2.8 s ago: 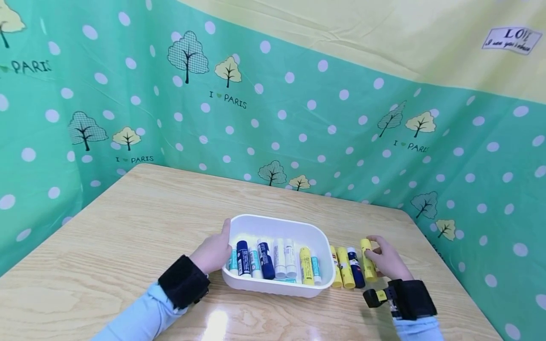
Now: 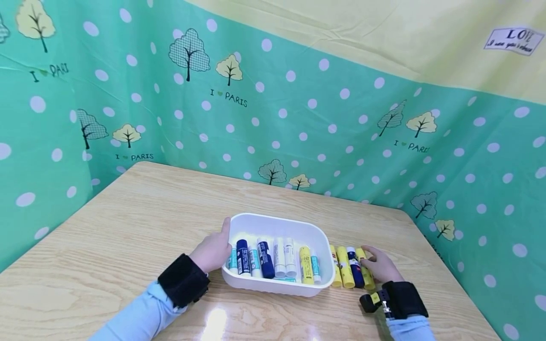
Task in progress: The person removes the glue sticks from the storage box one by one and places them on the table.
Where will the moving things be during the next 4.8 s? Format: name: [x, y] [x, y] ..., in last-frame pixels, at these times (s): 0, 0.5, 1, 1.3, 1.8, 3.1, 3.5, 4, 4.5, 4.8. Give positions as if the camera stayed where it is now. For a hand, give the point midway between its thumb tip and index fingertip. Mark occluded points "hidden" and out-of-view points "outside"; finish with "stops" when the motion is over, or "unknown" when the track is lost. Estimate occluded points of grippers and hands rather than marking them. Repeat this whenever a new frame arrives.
right hand: [361, 257] [362, 257] [362, 256] [364, 251] [356, 228] [250, 234] [251, 242] [252, 251] stops

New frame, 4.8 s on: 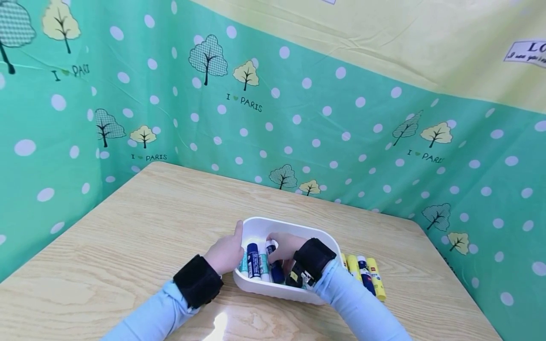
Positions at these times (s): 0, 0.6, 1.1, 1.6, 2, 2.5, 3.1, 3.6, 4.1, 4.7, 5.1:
navy glue stick with white end: [276, 262] [277, 255] [285, 247] [310, 250] [342, 254] [379, 264] [392, 273] [391, 277] [388, 279] stops
right hand: [262, 255] [263, 246] [272, 236] [300, 236] [334, 239] [374, 250] [390, 263] [387, 267] [385, 270] stops

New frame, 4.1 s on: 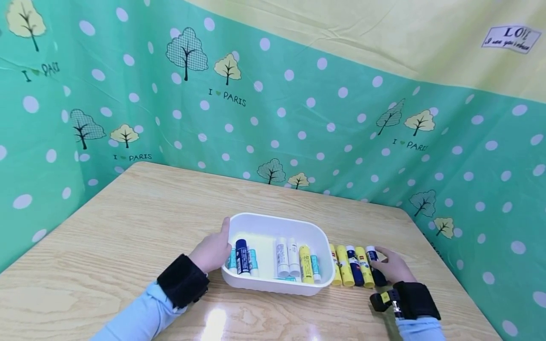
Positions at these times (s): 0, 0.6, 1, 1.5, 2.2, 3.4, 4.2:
right hand: [373, 258] [372, 261] [372, 261] [373, 259] [377, 253] [378, 239] [295, 198]

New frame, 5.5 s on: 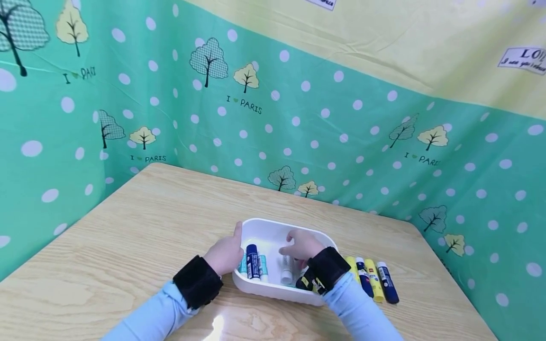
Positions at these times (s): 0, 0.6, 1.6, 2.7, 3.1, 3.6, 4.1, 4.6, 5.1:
white glue stick: [286, 266] [282, 262] [282, 259] [294, 236] [321, 239] [353, 251] [391, 266] [403, 279] [400, 282]
right hand: [280, 250] [270, 254] [271, 254] [288, 232] [313, 231] [349, 241] [389, 257] [398, 268] [399, 275]

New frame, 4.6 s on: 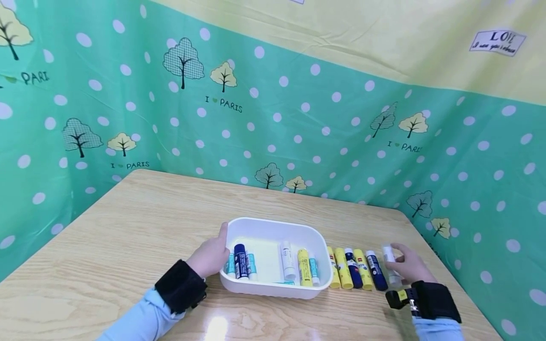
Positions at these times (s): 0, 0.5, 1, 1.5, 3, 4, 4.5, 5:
right hand: [387, 256] [388, 262] [387, 264] [386, 265] [389, 262] [323, 245] [319, 250] [318, 250]

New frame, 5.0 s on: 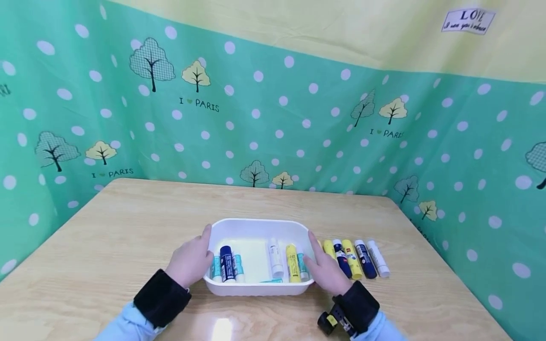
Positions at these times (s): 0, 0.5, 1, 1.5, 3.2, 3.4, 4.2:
white glue stick: [276, 258] [276, 258] [276, 258] hidden hidden hidden [183, 249]
left hand: [205, 239] [241, 225] [284, 246] [277, 260] unknown

